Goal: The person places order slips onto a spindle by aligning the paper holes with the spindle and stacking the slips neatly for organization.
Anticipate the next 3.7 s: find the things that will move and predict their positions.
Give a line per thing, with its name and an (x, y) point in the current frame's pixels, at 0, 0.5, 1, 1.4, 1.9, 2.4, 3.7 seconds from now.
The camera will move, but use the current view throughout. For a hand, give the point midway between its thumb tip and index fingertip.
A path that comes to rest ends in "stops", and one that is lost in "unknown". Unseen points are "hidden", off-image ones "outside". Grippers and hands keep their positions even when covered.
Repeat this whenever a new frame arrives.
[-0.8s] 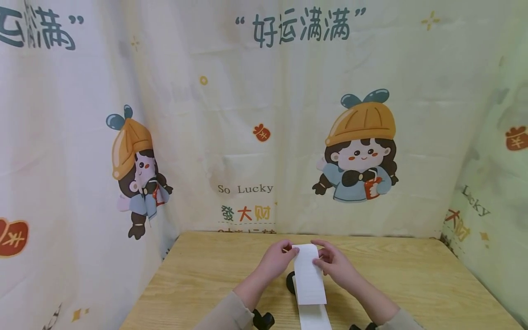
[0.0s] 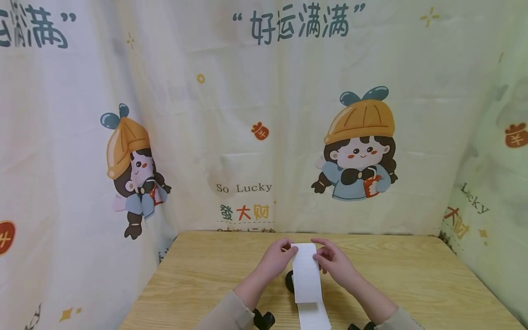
white paper order slip: (307, 272) (306, 273) (307, 274) (307, 275) (307, 277) (310, 285) (311, 300)
left hand: (298, 252) (295, 251) (294, 250) (295, 252) (294, 255) (294, 263) (294, 281)
right hand: (313, 250) (313, 252) (312, 252) (313, 253) (312, 255) (312, 262) (312, 280)

